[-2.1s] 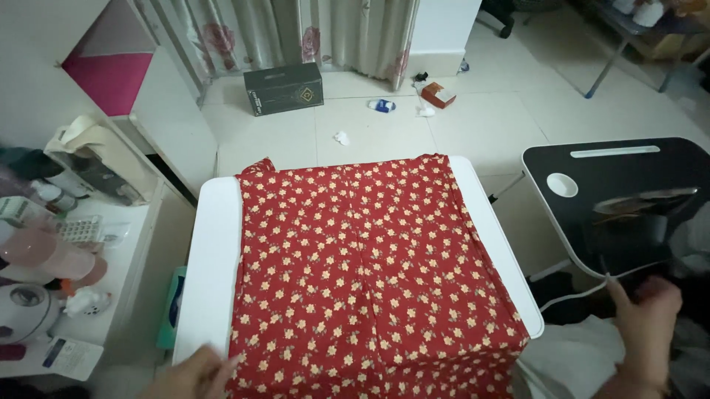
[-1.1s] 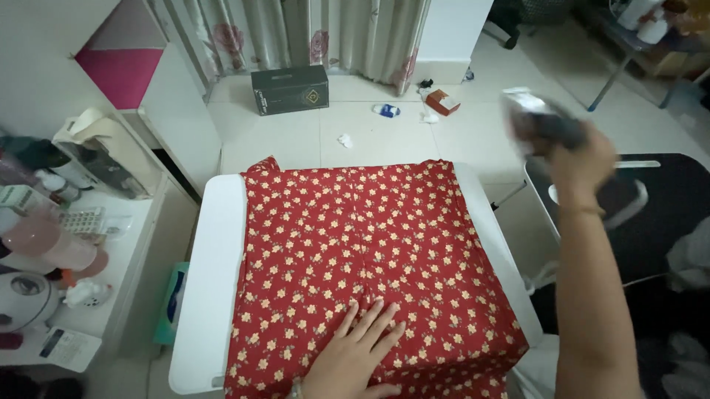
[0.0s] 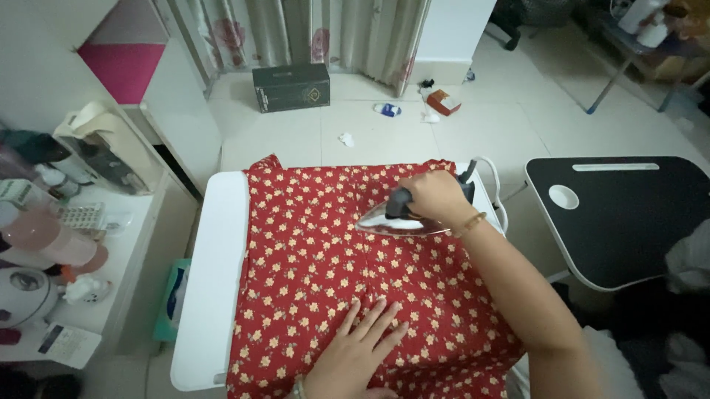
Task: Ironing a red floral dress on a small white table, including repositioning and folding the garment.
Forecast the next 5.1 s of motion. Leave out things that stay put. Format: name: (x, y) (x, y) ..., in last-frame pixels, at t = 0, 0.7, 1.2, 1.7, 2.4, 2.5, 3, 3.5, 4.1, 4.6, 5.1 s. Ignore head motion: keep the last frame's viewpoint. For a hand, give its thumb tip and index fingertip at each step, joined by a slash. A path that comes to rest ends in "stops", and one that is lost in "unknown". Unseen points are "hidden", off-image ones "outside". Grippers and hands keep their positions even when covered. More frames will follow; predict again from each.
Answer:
grey and silver clothes iron: (415, 211) (429, 240) (438, 274) (445, 281) (455, 287) (454, 286) (456, 287) (453, 264) (433, 276) (428, 243) (419, 213)
left hand: (402, 398)/(409, 325) (395, 390)/(406, 352) (391, 386)/(402, 356) (390, 386)/(399, 362) (391, 385)/(400, 362) (391, 386)/(399, 363) (410, 375)/(421, 344) (413, 385)/(431, 346) (389, 349)/(390, 314) stops
right hand: (409, 197)/(409, 200) (427, 225)/(421, 221) (426, 263)/(418, 262) (436, 268)/(433, 264) (448, 274)/(451, 274) (451, 270)/(448, 267) (452, 276)/(455, 269) (463, 245)/(468, 249) (413, 266)/(438, 253) (413, 223)/(442, 222) (403, 190)/(429, 192)

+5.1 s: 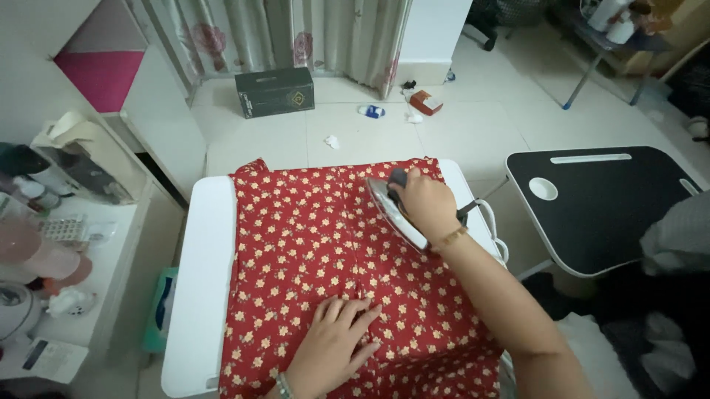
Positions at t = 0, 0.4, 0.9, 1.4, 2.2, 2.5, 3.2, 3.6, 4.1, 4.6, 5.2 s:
grey and silver clothes iron: (405, 208) (396, 200) (413, 214) (431, 212) (442, 201) (443, 212) (463, 269) (453, 283) (430, 183) (441, 204) (456, 251)
right hand: (388, 187)/(414, 188) (378, 180)/(405, 181) (398, 190)/(421, 191) (423, 188)/(446, 194) (433, 179)/(455, 183) (435, 187)/(455, 192) (473, 253)/(481, 253) (461, 269)/(463, 259) (436, 168)/(433, 171) (443, 188)/(447, 189) (461, 236)/(462, 231)

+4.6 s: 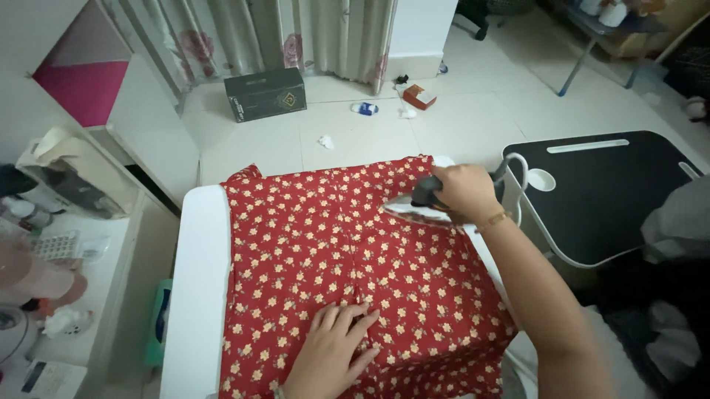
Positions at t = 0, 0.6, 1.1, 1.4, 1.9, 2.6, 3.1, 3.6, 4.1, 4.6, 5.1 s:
grey and silver clothes iron: (438, 202) (455, 250) (412, 215) (420, 251) (438, 302) (428, 277) (454, 310) (352, 221) (342, 215) (321, 207) (313, 199)
left hand: (379, 346)/(378, 314) (379, 347)/(377, 314) (379, 347)/(378, 317) (379, 349)/(377, 316) (372, 340)/(361, 323) (365, 332)/(358, 321) (370, 336)/(368, 310) (388, 360)/(389, 315) stops
right hand: (440, 186)/(443, 186) (460, 234)/(460, 229) (414, 200)/(417, 200) (419, 237)/(423, 236) (435, 290)/(433, 283) (429, 266)/(429, 261) (452, 289)/(453, 287) (351, 207)/(353, 204) (335, 199)/(338, 201) (315, 187)/(319, 189) (309, 179)/(312, 179)

